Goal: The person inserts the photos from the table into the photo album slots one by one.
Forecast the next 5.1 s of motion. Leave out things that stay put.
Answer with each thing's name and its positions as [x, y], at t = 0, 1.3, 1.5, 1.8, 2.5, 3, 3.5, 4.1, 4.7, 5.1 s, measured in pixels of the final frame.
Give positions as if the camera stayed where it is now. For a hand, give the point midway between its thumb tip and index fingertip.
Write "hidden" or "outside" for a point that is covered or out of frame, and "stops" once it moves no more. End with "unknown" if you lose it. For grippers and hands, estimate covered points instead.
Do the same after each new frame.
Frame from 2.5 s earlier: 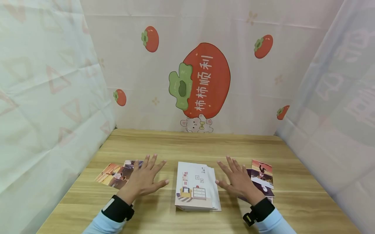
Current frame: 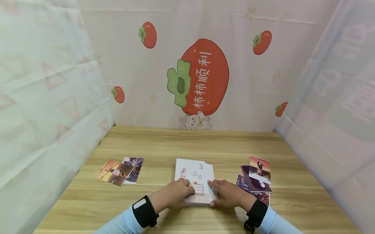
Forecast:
white photo album with illustrated cover: [195, 182] [193, 182] [194, 182] [190, 182] [180, 181] stops
left hand: [185, 199] [181, 189] [178, 185] [168, 177] [145, 185] [149, 197] [152, 194] stops

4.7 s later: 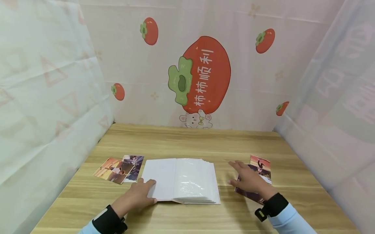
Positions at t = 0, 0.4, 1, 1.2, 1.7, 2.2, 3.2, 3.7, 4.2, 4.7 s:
orange-pink sunset photo with a figure: [261, 168] [261, 168] [260, 168] [261, 169] [262, 171] [265, 174] [260, 169] [260, 166] [256, 150] [237, 143]
right hand: [227, 172] [247, 165] [255, 175] [255, 175] [261, 177] [263, 180] [266, 177] [265, 174] [260, 155] [244, 147]

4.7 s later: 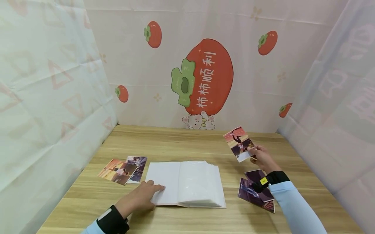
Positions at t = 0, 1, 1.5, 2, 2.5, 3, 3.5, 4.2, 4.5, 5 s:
orange-pink sunset photo with a figure: [240, 144] [214, 147] [210, 147] [206, 152] [206, 151] [204, 153] [201, 154] [199, 155] [197, 156] [197, 159]
left hand: [155, 200] [185, 201] [190, 203] stops
right hand: [247, 148] [222, 148] [218, 148] [214, 151] [215, 147] [211, 144] [208, 149] [203, 146] [201, 147] [200, 149]

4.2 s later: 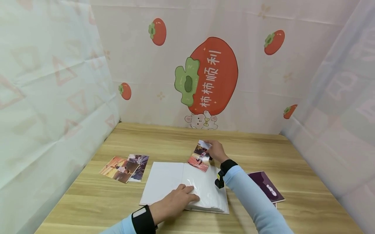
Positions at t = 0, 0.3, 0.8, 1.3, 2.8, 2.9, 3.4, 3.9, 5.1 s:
orange-pink sunset photo with a figure: [201, 155] [200, 156] [199, 159] [198, 163] [198, 180] [198, 180] stops
right hand: [206, 146] [203, 147] [202, 149] [199, 152] [197, 163] [197, 164] [196, 167] [196, 159] [214, 178]

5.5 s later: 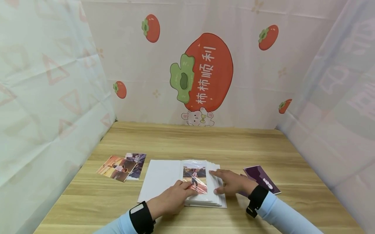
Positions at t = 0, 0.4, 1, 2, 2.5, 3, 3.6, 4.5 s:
left hand: [188, 198] [191, 201] [188, 195] [181, 184] [170, 177] [152, 181] [149, 194] [147, 195]

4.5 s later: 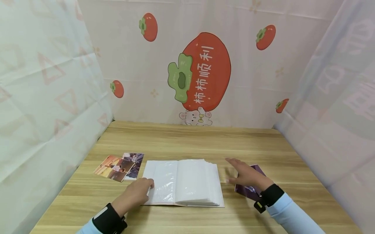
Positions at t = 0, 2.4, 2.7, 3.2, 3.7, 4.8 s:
dark purple photo with a white figure: [259, 175] [258, 173] [257, 166] [244, 150] [218, 143] [182, 142]
left hand: [145, 195] [145, 196] [146, 196] [150, 195] [158, 192] [166, 188]
right hand: [224, 170] [265, 171] [264, 167] [250, 149] [224, 143] [189, 142]

